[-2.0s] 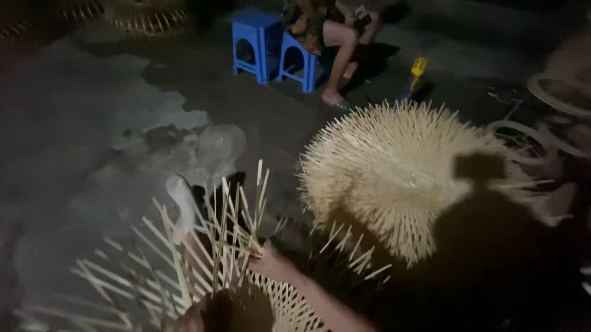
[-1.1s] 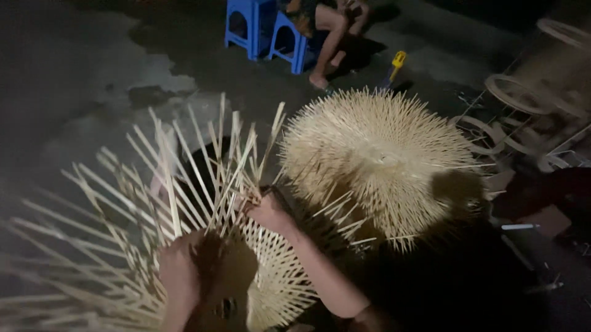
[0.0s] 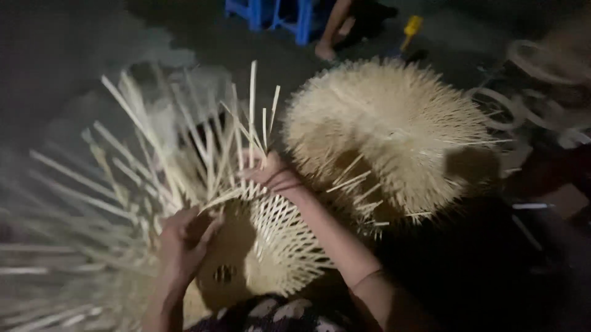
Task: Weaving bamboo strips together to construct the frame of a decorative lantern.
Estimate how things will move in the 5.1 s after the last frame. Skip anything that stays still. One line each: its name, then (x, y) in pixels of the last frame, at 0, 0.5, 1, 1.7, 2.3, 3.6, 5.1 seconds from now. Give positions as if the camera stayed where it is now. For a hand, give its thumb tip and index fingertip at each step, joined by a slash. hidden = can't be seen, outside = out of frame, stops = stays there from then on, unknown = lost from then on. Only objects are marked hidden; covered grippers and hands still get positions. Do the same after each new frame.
partly woven bamboo lantern frame with long spokes: (235, 244) (221, 236) (229, 238) (213, 235) (219, 236) (216, 231) (213, 231)
left hand: (215, 221)/(210, 204) (209, 210)/(214, 205) (225, 211)/(225, 205) (212, 195)/(200, 208) (210, 198)/(210, 203) (212, 195)/(208, 194) (191, 213)/(214, 196)
right hand: (234, 176)/(231, 174) (229, 165)/(226, 132) (222, 174)/(226, 166) (225, 187)/(228, 185) (232, 173)/(234, 147) (237, 178)/(243, 175) (236, 135)/(264, 90)

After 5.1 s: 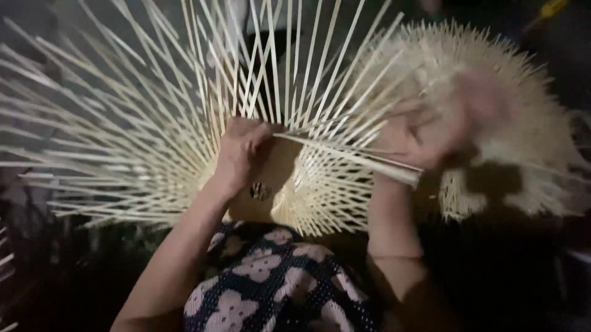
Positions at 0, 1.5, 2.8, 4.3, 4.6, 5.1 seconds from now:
left hand: (253, 141)/(281, 132) (272, 145)/(276, 130) (263, 136)/(260, 136) (269, 150)/(273, 141) (273, 140)/(277, 138) (258, 137)/(270, 143)
right hand: (331, 73)/(382, 28) (302, 104)/(304, 103) (315, 90)/(322, 72) (302, 104)/(307, 95) (289, 110)/(292, 98) (288, 103)/(284, 79)

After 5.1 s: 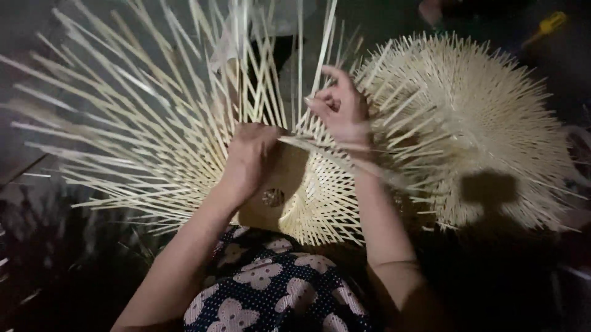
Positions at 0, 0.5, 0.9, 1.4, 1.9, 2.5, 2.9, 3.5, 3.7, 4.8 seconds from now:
left hand: (268, 141)/(279, 148) (283, 156)/(286, 137) (273, 140)/(276, 130) (275, 145)/(269, 138) (285, 142)/(270, 144) (285, 140)/(272, 148) (280, 157)/(280, 138) (277, 148)/(282, 142) (276, 140)/(282, 130) (268, 139)/(265, 139)
right hand: (299, 108)/(295, 84) (286, 117)/(287, 114) (316, 134)/(315, 126) (334, 90)/(334, 87) (321, 97)/(323, 77) (321, 97)/(330, 97) (325, 98)/(324, 88) (312, 91)/(319, 84) (331, 74)/(351, 62) (292, 105)/(286, 94)

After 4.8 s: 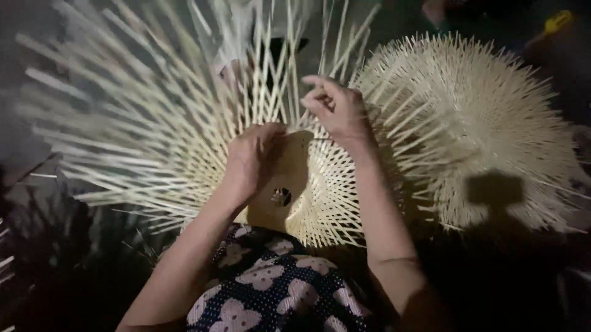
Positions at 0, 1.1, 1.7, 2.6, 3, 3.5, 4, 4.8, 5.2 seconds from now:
partly woven bamboo lantern frame with long spokes: (286, 172) (289, 186) (292, 178) (290, 173) (292, 175) (291, 175) (291, 179) (288, 177) (293, 180)
left hand: (272, 138)/(270, 139) (253, 149)/(256, 136) (274, 152)/(287, 139) (281, 143)/(284, 138) (286, 144)/(283, 147) (281, 149)/(277, 145) (283, 152)/(283, 148) (284, 137)/(283, 137) (292, 142)/(292, 136)
right hand: (298, 105)/(292, 94) (305, 117)/(303, 113) (308, 107)/(315, 102) (301, 113)/(304, 112) (319, 98)/(319, 81) (320, 94)/(326, 89) (304, 94)/(303, 87) (316, 132)/(320, 121) (325, 83)/(322, 70)

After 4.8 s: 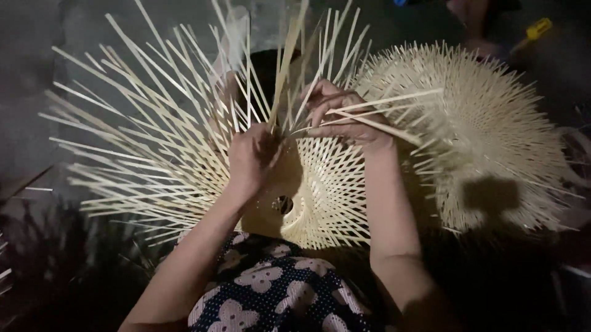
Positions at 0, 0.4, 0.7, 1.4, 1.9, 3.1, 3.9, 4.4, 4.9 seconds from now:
partly woven bamboo lantern frame with long spokes: (287, 179) (292, 183) (294, 185) (303, 202) (293, 207) (290, 206) (296, 176) (290, 177) (295, 175)
left hand: (282, 140)/(281, 140) (290, 145)/(290, 139) (279, 149)/(281, 144) (283, 175)/(285, 169) (260, 173)/(267, 160) (257, 182)/(264, 166) (271, 155)/(274, 148) (280, 150)/(278, 150) (292, 159)/(288, 142)
right hand: (313, 133)/(316, 123) (320, 87)/(317, 73) (337, 78)/(344, 50) (305, 118)/(309, 113) (273, 138)/(279, 122) (288, 150)/(285, 146) (327, 67)/(331, 49) (325, 63)/(332, 54) (299, 90)/(299, 83)

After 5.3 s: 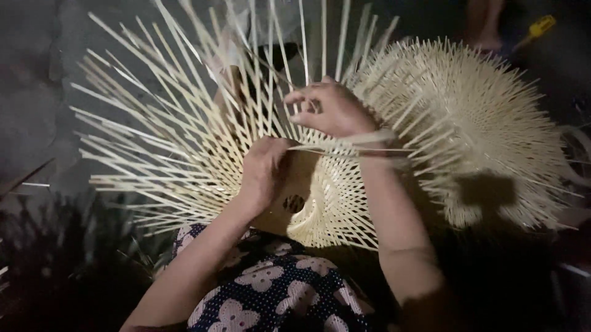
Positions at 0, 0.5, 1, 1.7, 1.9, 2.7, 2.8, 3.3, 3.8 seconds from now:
partly woven bamboo lantern frame with long spokes: (295, 179) (296, 182) (297, 197) (298, 198) (296, 198) (292, 198) (293, 200) stops
left hand: (293, 158)/(290, 152) (277, 146)/(281, 138) (275, 169)/(270, 163) (256, 177)/(238, 142) (256, 174)/(237, 143) (259, 178)/(251, 164) (259, 176)/(252, 158) (258, 183)/(255, 170) (267, 178)/(260, 168)
right hand: (286, 123)/(283, 114) (316, 144)/(315, 140) (301, 140)/(299, 127) (300, 138)/(298, 132) (298, 138)/(297, 133) (293, 141)/(292, 135) (293, 143)/(291, 132) stops

